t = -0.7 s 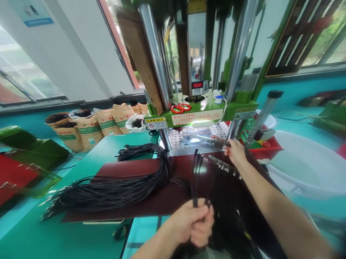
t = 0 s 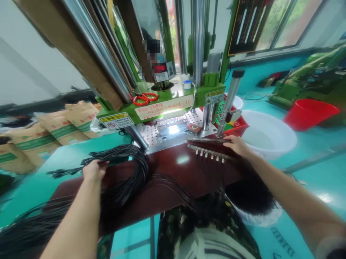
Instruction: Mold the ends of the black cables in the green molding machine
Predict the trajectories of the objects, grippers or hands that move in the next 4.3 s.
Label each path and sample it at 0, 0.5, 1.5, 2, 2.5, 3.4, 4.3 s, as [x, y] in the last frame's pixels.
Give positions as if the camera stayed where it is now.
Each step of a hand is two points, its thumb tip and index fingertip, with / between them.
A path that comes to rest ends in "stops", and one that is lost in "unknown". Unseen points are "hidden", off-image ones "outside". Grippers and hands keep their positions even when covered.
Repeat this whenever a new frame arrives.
small bunch of black cables: [208, 173] [208, 173] [189, 139] [185, 134] [185, 135] [184, 137] [179, 143]
right hand: [224, 144]/[223, 142] [231, 160]/[223, 156] unknown

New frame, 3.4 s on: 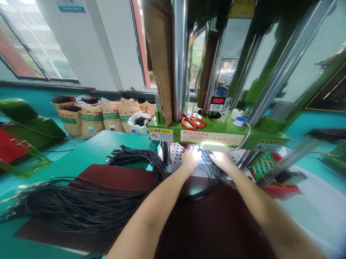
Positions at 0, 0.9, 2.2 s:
small bunch of black cables: [212, 173] [205, 177] [211, 174]
left hand: [199, 153]/[196, 149] [206, 155]/[204, 153] [203, 154]/[202, 147]
right hand: [211, 154]/[209, 152] [207, 154]/[205, 152] [203, 155]/[202, 149]

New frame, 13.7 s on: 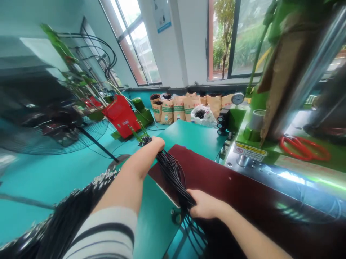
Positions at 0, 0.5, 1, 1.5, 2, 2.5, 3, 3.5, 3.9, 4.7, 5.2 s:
large bundle of black cables: [187, 201] [197, 199] [204, 195] [203, 196] [210, 206] [217, 224] [231, 216] [218, 189] [236, 196] [255, 214] [254, 214]
left hand: [168, 147]/[167, 144] [157, 163]/[171, 151] [165, 153]/[168, 153] [171, 154]/[173, 150] [196, 230]/[211, 200] [205, 234]/[221, 216] [201, 200]/[219, 201] [207, 187]/[225, 180] outside outside outside
right hand: [194, 214]/[183, 202] [197, 200]/[186, 189] [201, 195]/[190, 183] [202, 185]/[196, 168] [198, 182]/[196, 170] outside outside outside outside outside outside

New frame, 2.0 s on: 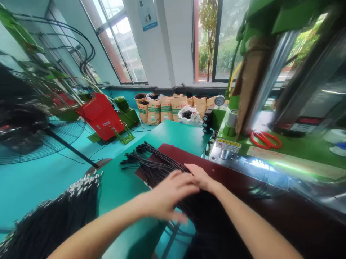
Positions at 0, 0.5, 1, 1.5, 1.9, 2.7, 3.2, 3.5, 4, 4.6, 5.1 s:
large bundle of black cables: [197, 198] [202, 211] [211, 201] [202, 181] [214, 182] [226, 194] [225, 194] [211, 188] stops
small bunch of black cables: hidden hidden hidden hidden hidden hidden hidden [342, 242] outside [323, 240] outside
left hand: [184, 217]/[197, 188] [193, 221]/[206, 203] [188, 192]/[205, 191] [194, 180]/[209, 172] [258, 247]/[277, 233] outside/[293, 221] [311, 246]/[303, 229] [341, 253]/[324, 239] outside/[331, 226] [318, 245]/[311, 237] outside
right hand: [186, 176]/[184, 166] outside/[290, 236] outside/[309, 237] outside outside outside outside outside outside outside outside

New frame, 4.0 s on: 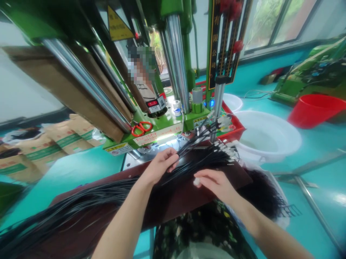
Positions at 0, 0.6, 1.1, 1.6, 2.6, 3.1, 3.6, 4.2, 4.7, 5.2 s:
metal fixture bar: [196, 149] [196, 149] [196, 149] [196, 149] [196, 149] [196, 149] [195, 147] [194, 159] [194, 158] [197, 158]
small bunch of black cables: [184, 150] [193, 163] [188, 154] [191, 214] [179, 188] [177, 185] [177, 190] [193, 184] [194, 184] [191, 181]
left hand: [180, 155]/[175, 159] [191, 168]/[189, 166] [186, 170]/[184, 173] outside/[186, 249] [184, 172]/[186, 179] [182, 172]/[183, 176] [180, 175]/[183, 180] [203, 178]/[199, 183] [203, 178]/[201, 184] [199, 173]/[196, 178]
right hand: [199, 179]/[194, 176] [207, 169]/[205, 164] [198, 182]/[189, 156] [183, 188]/[180, 196] [191, 160]/[190, 158] [203, 168]/[202, 160] [210, 147]/[212, 147] [207, 169]/[202, 169] [206, 173]/[202, 166] [209, 170]/[206, 164]

